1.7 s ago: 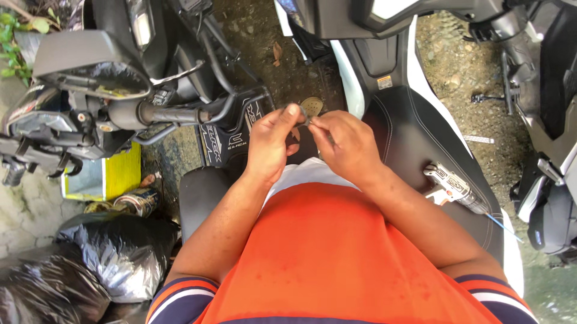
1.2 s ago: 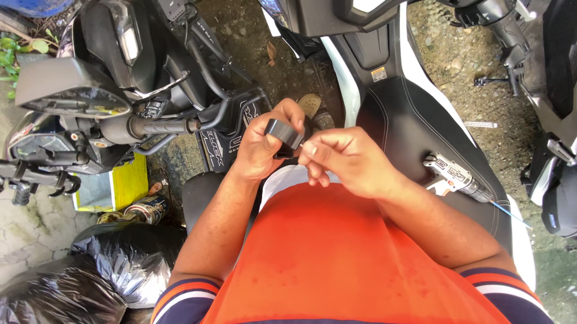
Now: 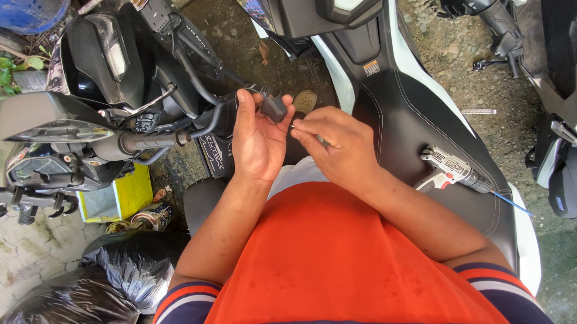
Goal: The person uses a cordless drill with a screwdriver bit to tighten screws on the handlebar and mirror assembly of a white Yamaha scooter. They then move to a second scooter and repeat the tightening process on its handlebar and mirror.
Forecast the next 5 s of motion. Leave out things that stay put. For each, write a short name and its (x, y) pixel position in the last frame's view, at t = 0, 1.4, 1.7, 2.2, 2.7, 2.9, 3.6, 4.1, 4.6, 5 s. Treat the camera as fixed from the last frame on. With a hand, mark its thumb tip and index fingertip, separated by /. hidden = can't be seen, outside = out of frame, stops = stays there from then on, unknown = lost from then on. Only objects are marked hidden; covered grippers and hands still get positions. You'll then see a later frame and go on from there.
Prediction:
black plastic ring clamp: (269, 104) (286, 104) (286, 105) (292, 131) (316, 143) (322, 141) (307, 129) (287, 122) (292, 143) (290, 150)
small metal screw: (296, 127) (303, 117) hidden hidden hidden hidden hidden hidden hidden hidden
left hand: (239, 96)/(260, 100) (278, 99)/(289, 101) (289, 107)/(284, 106) (318, 136)/(284, 132) (326, 134)/(303, 142) (325, 131)/(308, 139) (313, 132)/(296, 125) (268, 126)/(282, 122) (277, 150)/(281, 144) (277, 156)/(279, 151)
right hand: (295, 131)/(299, 123) (303, 129)/(310, 118) (305, 126)/(311, 116) (324, 128)/(314, 124) (342, 133)/(324, 117) (346, 131)/(326, 116) (325, 134)/(319, 106) (307, 140)/(300, 119) (321, 140)/(304, 151) (317, 145)/(296, 152)

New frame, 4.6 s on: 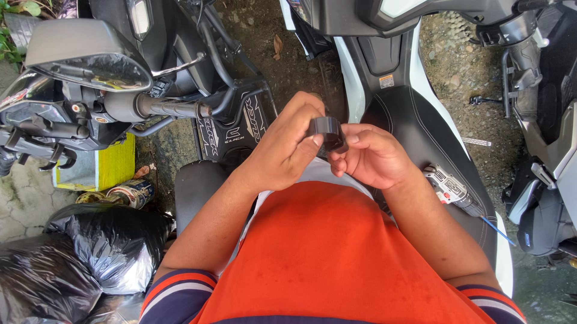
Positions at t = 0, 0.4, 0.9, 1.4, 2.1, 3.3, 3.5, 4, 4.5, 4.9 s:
black plastic ring clamp: (327, 132) (325, 138) (320, 137) (319, 139) (283, 139) (211, 121) (208, 117) (238, 148) (326, 135) (361, 145)
left hand: (316, 135)/(320, 130) (317, 141)/(320, 137) (331, 160)/(328, 129) (334, 158)/(316, 144) (296, 160)/(293, 132) (188, 110)/(203, 108) (189, 117)/(205, 115) (230, 145)/(238, 132) (328, 141)/(332, 129) (358, 154)/(365, 144)
right hand: (353, 136)/(333, 144) (350, 140)/(324, 143) (344, 141)/(334, 134) (346, 137)/(342, 132) (301, 165)/(292, 127) (213, 112)/(208, 99) (221, 114)/(216, 94) (319, 129)/(321, 106) (448, 206)/(452, 222) (478, 185)/(467, 198)

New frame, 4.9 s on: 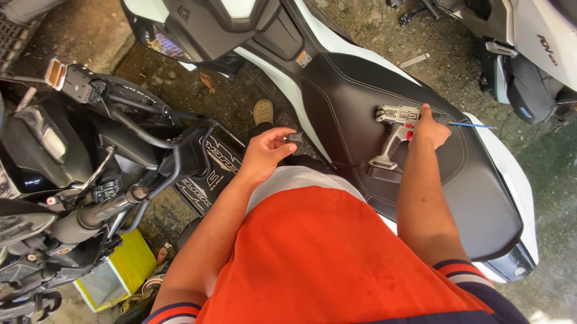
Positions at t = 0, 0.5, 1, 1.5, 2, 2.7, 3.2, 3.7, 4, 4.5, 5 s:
black plastic ring clamp: (292, 138) (261, 176) (144, 118) (145, 138) (165, 157) (143, 165) (150, 205) (158, 237) (167, 223) (155, 191) (144, 195)
grey cordless drill with blue bit: (401, 120) (286, 136) (149, 159) (173, 167) (198, 205) (246, 316) outside outside outside (229, 267) (224, 275)
left hand: (294, 147)/(295, 134) (259, 188)/(264, 169) (166, 124)/(156, 113) (170, 167)/(151, 150) (222, 231)/(186, 199) (269, 270)/(230, 282) (293, 308)/(257, 318) outside/(260, 317) (259, 300)/(245, 289) (245, 253)/(236, 238) (240, 260)/(232, 244)
right hand: (425, 103)/(426, 119) (322, 111)/(324, 105) (174, 120)/(158, 116) (172, 139)/(154, 140) (178, 138)/(165, 146) (143, 137)/(138, 156) (158, 193)/(144, 199) (174, 232)/(171, 230) (172, 225)/(160, 223) (160, 200)/(146, 184) (152, 205)/(145, 194)

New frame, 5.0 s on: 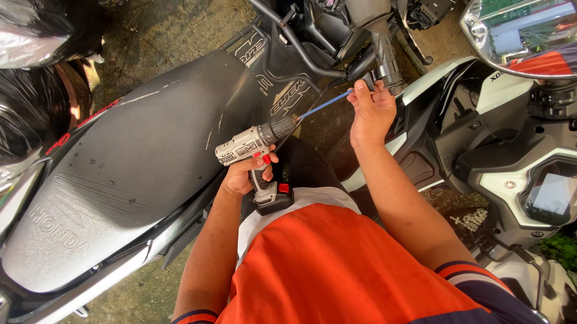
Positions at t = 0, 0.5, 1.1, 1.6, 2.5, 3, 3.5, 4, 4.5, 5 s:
right hand: (360, 83)/(369, 77) (370, 73)/(401, 57) (375, 73)/(394, 64) (375, 73)/(394, 65) (377, 79)/(394, 64) (377, 80)/(395, 65) (377, 81)/(396, 67) (378, 81)/(395, 64) (376, 82)/(395, 68) (380, 75)/(390, 63)

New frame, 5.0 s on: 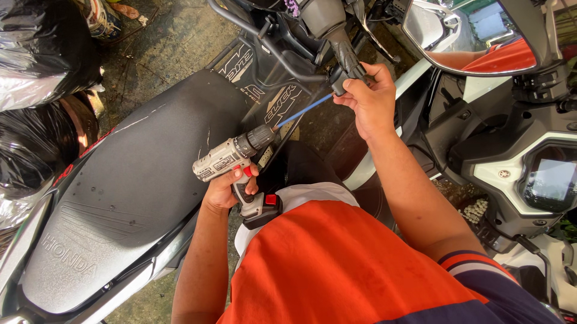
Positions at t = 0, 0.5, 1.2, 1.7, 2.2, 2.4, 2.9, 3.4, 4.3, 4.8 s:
right hand: (348, 81)/(357, 68) (344, 84)/(351, 62) (343, 83)/(350, 62) (345, 82)/(346, 64) (346, 81)/(347, 64) (344, 85)/(347, 64) (344, 86)/(346, 67) (344, 86)/(344, 73) stops

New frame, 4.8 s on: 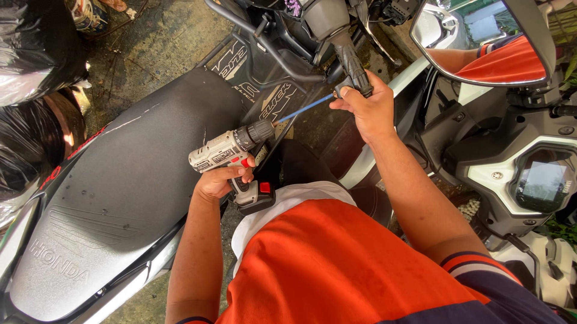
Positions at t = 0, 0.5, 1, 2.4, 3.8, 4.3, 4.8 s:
grey cordless drill with blue bit: (225, 150) (204, 172) (213, 175) (222, 175) (220, 166) (220, 166) (218, 162)
left hand: (244, 169)/(245, 150) (227, 188)/(227, 166) (235, 194)/(234, 166) (242, 186)/(245, 163) (238, 178)/(240, 157) (245, 182)/(243, 161) (241, 179)/(241, 160)
right hand: (343, 89)/(343, 76) (344, 74)/(340, 84) (345, 75)/(340, 86) (341, 84)/(333, 66) (338, 80)/(329, 61) stops

